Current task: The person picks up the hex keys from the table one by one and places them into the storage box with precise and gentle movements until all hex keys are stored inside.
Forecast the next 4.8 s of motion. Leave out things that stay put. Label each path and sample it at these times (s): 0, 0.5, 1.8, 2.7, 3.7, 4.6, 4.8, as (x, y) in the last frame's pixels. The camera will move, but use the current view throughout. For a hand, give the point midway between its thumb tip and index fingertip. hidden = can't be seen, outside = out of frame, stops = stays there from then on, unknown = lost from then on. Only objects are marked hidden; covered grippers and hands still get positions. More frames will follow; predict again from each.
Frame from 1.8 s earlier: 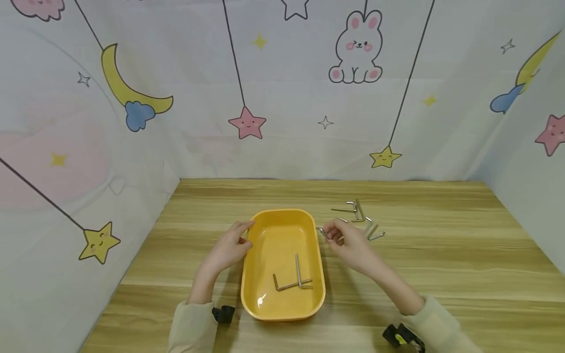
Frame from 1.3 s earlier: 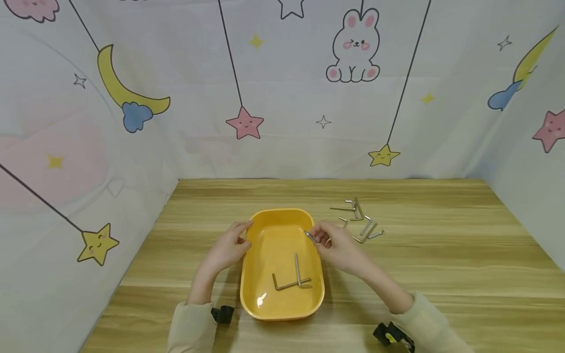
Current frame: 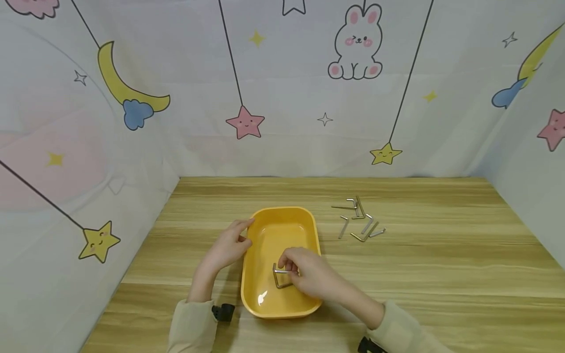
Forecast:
short thick silver hex key: (283, 272) (280, 280) hidden (296, 300) stops
right hand: (282, 269) (278, 277) (272, 286) (278, 277) (295, 271) (311, 266) (316, 266)

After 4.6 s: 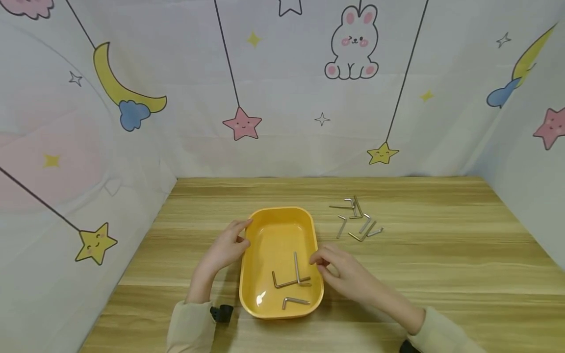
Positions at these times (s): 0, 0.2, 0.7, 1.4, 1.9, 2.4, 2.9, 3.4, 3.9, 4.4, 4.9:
right hand: (309, 266) (314, 265) (330, 264) (350, 253) (358, 243) (365, 237) (370, 232) stops

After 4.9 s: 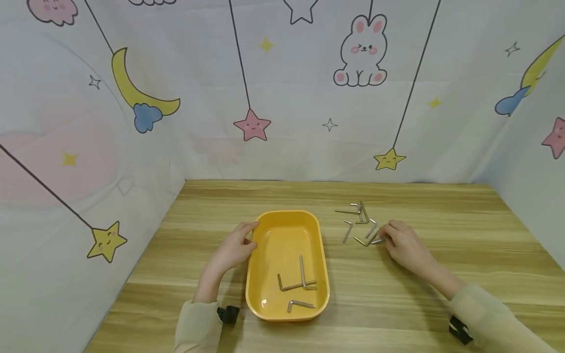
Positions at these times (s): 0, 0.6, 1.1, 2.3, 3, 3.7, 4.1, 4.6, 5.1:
short silver hex key: (377, 242) (370, 240) (368, 243) (341, 257) (324, 266) (305, 280) (293, 292) (285, 303) (278, 304)
right hand: (377, 236) (370, 237) (364, 239) (337, 252) (320, 262) (298, 275) (286, 283) (277, 296) (272, 300)

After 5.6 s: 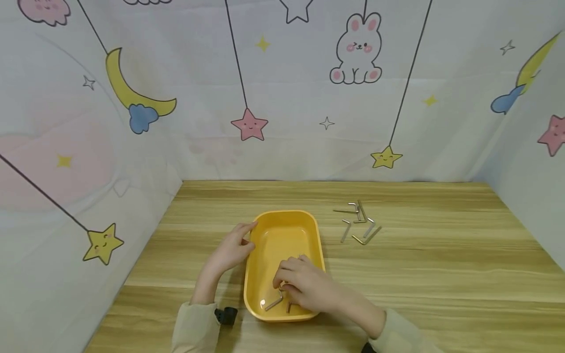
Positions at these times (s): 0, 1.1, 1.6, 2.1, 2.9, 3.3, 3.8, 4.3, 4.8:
right hand: (275, 286) (304, 257) (314, 251) (325, 244) (338, 240) (344, 237) (347, 235) (352, 237) (354, 238)

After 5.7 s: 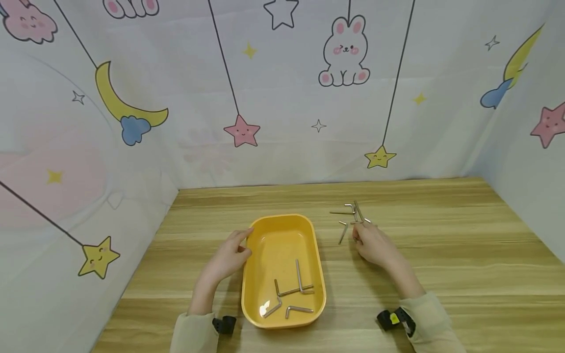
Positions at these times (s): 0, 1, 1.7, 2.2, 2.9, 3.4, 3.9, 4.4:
long brass-toned hex key: hidden hidden hidden hidden (354, 247) (342, 246) (325, 251) (318, 258)
right hand: (352, 239) (355, 238) (354, 234) (351, 234) (347, 233) (338, 236) (325, 240) (316, 241)

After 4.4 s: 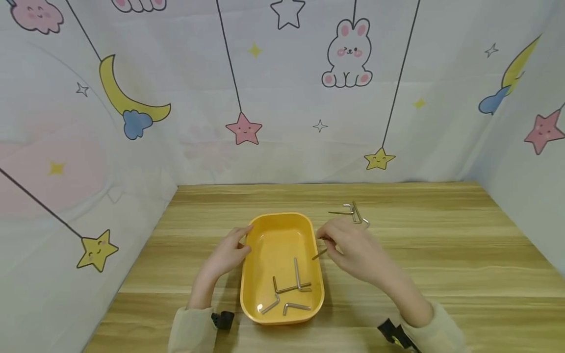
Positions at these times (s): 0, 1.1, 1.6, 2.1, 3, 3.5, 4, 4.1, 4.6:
long brass-toned hex key: (320, 254) (305, 272) stops
right hand: (317, 239) (293, 253) (289, 248) (290, 247) (308, 234) (313, 233) (320, 232) (321, 233) (331, 236)

